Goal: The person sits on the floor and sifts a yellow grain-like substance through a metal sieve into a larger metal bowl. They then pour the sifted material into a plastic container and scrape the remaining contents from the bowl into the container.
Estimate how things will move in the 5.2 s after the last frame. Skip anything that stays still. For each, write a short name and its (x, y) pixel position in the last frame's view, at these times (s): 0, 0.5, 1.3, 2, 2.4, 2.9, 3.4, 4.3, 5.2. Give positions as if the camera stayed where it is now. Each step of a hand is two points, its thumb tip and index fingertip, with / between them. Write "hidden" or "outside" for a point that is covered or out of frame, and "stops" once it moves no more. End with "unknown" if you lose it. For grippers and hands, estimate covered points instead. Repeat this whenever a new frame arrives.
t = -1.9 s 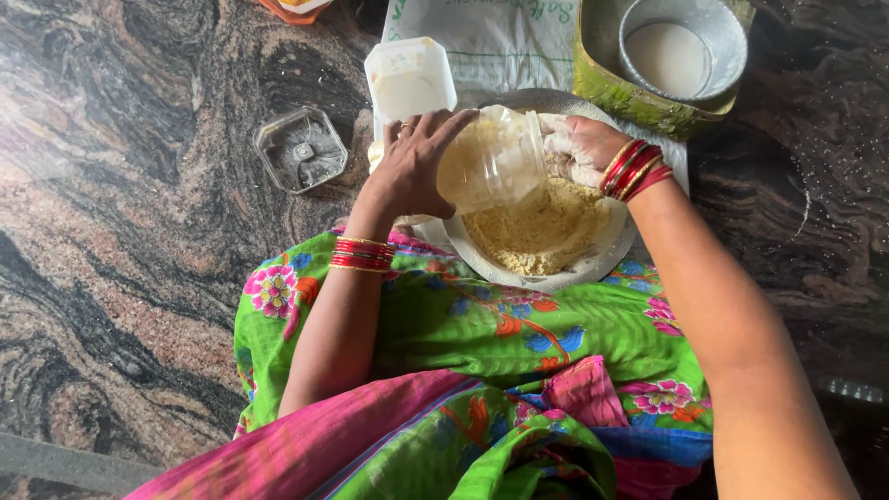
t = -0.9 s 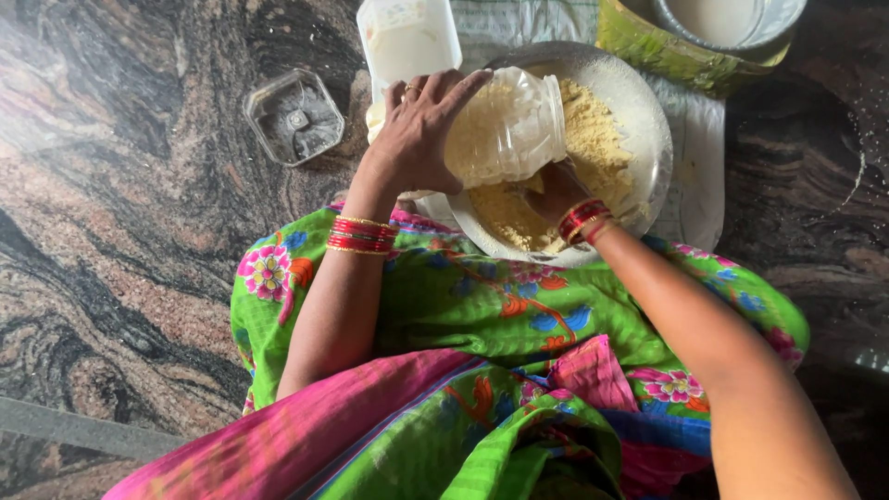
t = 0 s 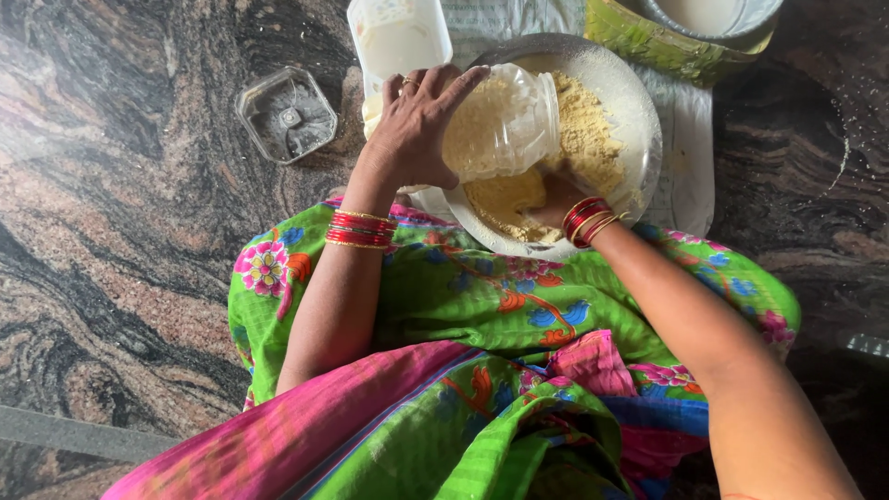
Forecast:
clear plastic jar: (497, 122) (498, 125) (490, 112) (489, 60) (509, 44) (569, 86) (570, 105) (478, 31) (487, 39)
left hand: (444, 184)/(481, 68) (444, 187)/(481, 69) (448, 182)/(460, 54) (486, 130)/(436, 10) (512, 128)/(435, 9) (566, 149)/(499, 41) (559, 157)/(498, 53) (495, 109)/(402, 4) (492, 121)/(413, 4)
right hand: (525, 213)/(539, 171) (537, 189)/(542, 169) (596, 119)/(587, 101) (537, 210)/(544, 170) (561, 164)/(563, 141) (608, 99)/(605, 77) (605, 128)/(603, 104) (538, 125)/(566, 91) (531, 193)/(535, 165)

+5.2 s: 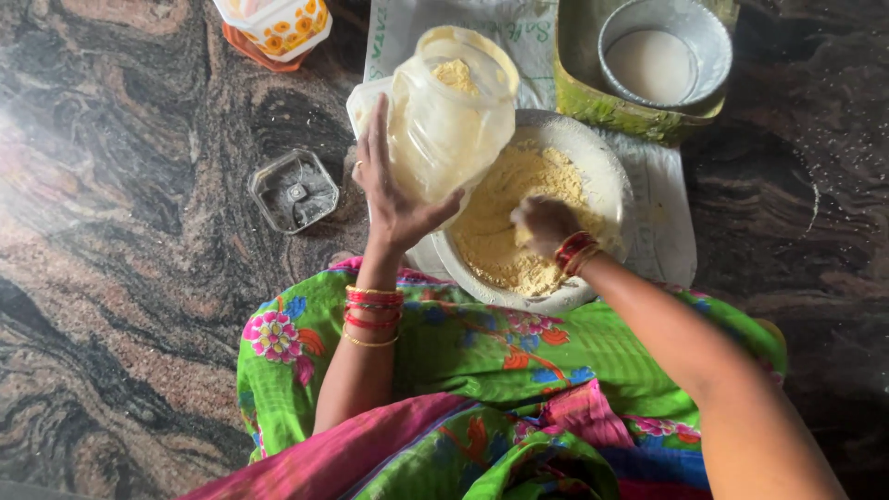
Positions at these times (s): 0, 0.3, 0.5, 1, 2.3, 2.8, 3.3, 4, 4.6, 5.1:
clear plastic jar: (447, 122) (469, 137) (471, 148) (492, 171) stops
left hand: (459, 190)/(380, 99) (449, 209)/(414, 100) (446, 216)/(433, 109) (460, 230)/(466, 127) (463, 234)/(458, 117) stops
right hand: (517, 245)/(519, 219) (526, 239)/(549, 193) (518, 254)/(524, 212) (568, 199)/(559, 188) (522, 224)/(540, 197) (499, 259)/(506, 230) (539, 249)/(527, 250) (558, 149)/(553, 143) (522, 209)/(535, 203) (481, 230)/(487, 212)

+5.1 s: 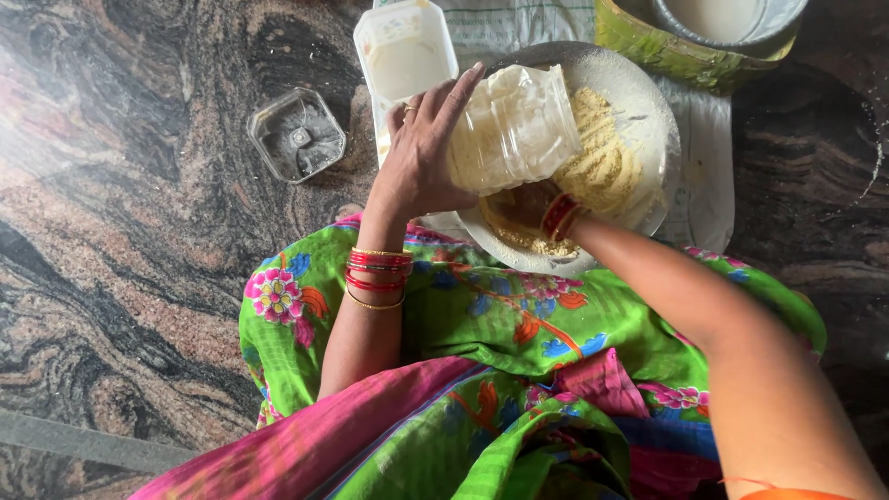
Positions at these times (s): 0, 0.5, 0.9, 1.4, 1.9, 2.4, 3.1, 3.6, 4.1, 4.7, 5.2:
right hand: (490, 198)/(497, 178) (558, 203)/(578, 156) (524, 232)/(528, 197) (583, 161)/(578, 154) (554, 110)/(540, 102) (585, 155)/(601, 137) (492, 202)/(497, 190) (540, 205)/(573, 174) (541, 209)/(523, 202) (576, 129)/(562, 111) (593, 160)/(612, 139)

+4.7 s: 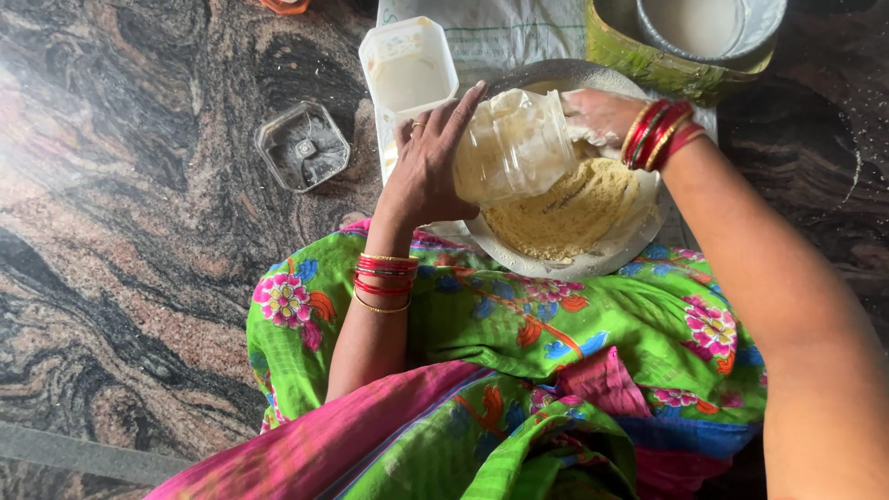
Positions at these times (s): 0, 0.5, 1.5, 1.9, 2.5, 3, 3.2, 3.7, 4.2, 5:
clear plastic jar: (511, 146) (511, 144) (513, 143) (514, 145) (514, 145) (498, 120) (478, 107) (483, 99) (480, 94) (467, 91)
large steel bowl: (567, 172) (567, 172) (567, 172) (567, 172) (567, 172) (567, 172) (567, 172) (567, 172) (567, 172) (584, 164)
left hand: (473, 215)/(476, 83) (475, 212)/(477, 80) (472, 212)/(480, 84) (471, 214)/(480, 86) (469, 213)/(479, 86) (481, 198)/(433, 57) (465, 177)/(397, 47) (471, 172)/(401, 48) (473, 170)/(391, 44) (475, 153)/(370, 45)
right hand: (568, 137)/(554, 120) (585, 166)/(603, 146) (543, 216)/(555, 210) (523, 233)/(532, 208) (596, 139)/(587, 132) (605, 75)/(592, 54) (704, 51)/(686, 31) (559, 172)/(584, 158) (568, 140)/(576, 138) (665, 166)/(671, 159)

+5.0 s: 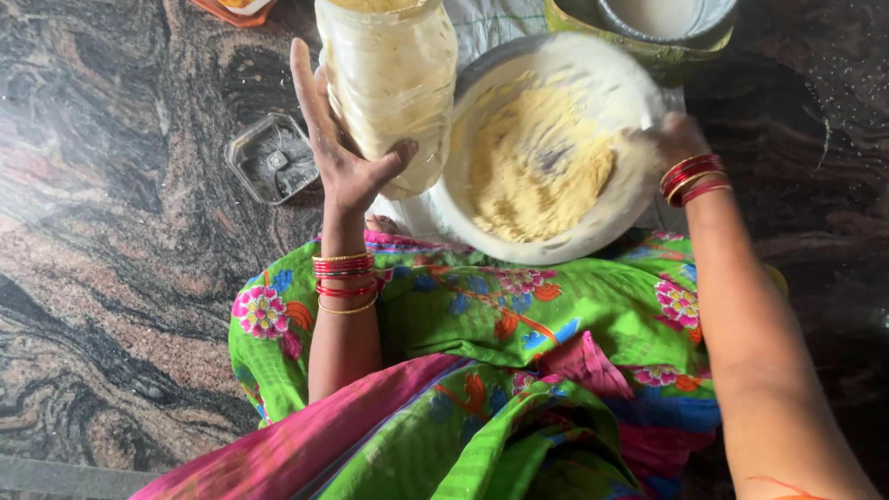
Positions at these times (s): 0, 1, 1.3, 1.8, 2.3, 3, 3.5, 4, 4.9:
clear plastic jar: (392, 86) (493, 98) (533, 131) (513, 151) stops
large steel bowl: (547, 149) (708, 48) (728, 28) outside outside outside outside outside outside
left hand: (414, 147)/(297, 51) (493, 159)/(406, 73) (526, 182)/(453, 105) (495, 216)/(444, 103) (486, 45)/(494, 45) (477, 81)/(477, 71) (472, 80)/(470, 70) stops
right hand: (628, 142)/(635, 134) (790, 109)/(816, 101) (792, 101)/(805, 101) (789, 61)/(781, 56) outside outside outside (543, 1)/outside (522, 55)/(526, 23)

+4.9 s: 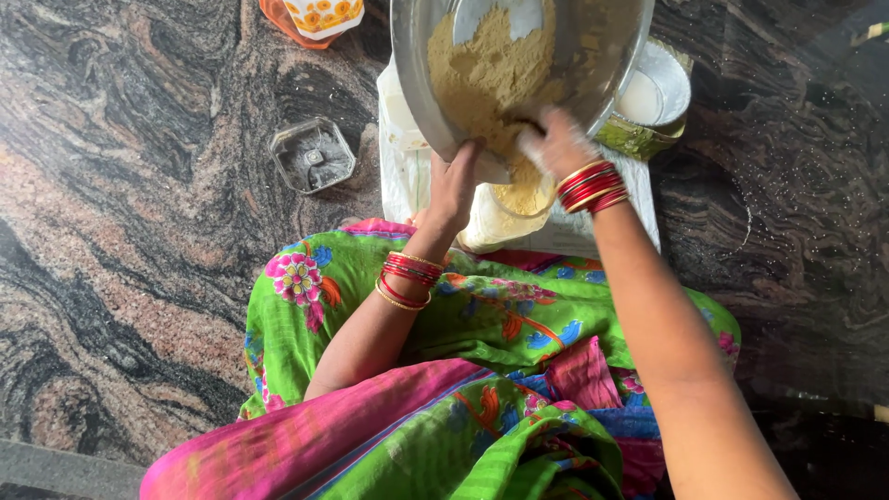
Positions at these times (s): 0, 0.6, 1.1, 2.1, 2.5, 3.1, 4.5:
large steel bowl: (520, 53) (516, 51) (517, 58) (521, 60) (518, 62) (509, 61) (432, 60)
left hand: (474, 144)/(474, 127) (472, 146)/(472, 135) (475, 145)/(479, 140) (476, 146)/(476, 140) (475, 148)/(477, 139) (468, 146)/(469, 135) (432, 128)/(423, 122)
right hand: (518, 133)/(526, 108) (490, 139)/(496, 119) (529, 134)/(523, 117) (494, 93)/(496, 50) (479, 128)/(476, 102) (555, 96)/(556, 72) (572, 166)/(566, 139)

